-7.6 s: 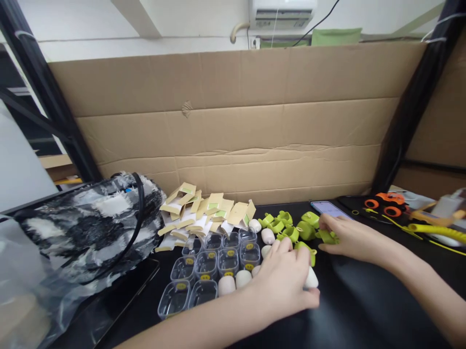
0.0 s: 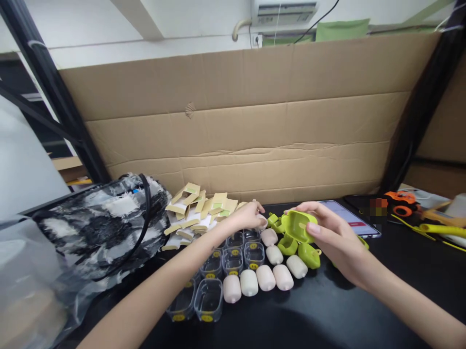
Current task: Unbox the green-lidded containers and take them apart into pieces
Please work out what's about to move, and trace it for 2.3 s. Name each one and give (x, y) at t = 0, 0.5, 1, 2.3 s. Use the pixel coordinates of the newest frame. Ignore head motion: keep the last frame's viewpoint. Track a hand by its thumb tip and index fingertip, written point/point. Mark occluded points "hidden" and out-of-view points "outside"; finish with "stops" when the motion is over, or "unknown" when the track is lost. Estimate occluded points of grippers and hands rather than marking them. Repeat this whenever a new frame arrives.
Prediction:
green container shell: (299, 226) (287, 239) (259, 297) (309, 215)
yellow loop strap: hidden (301, 240) (276, 294) hidden
left hand: (266, 220)/(264, 214) (266, 242)/(265, 254) (265, 301)/(264, 290) unknown
right hand: (304, 222)/(296, 213) (286, 248)/(291, 226) (279, 300)/(279, 301) (301, 217)/(312, 214)

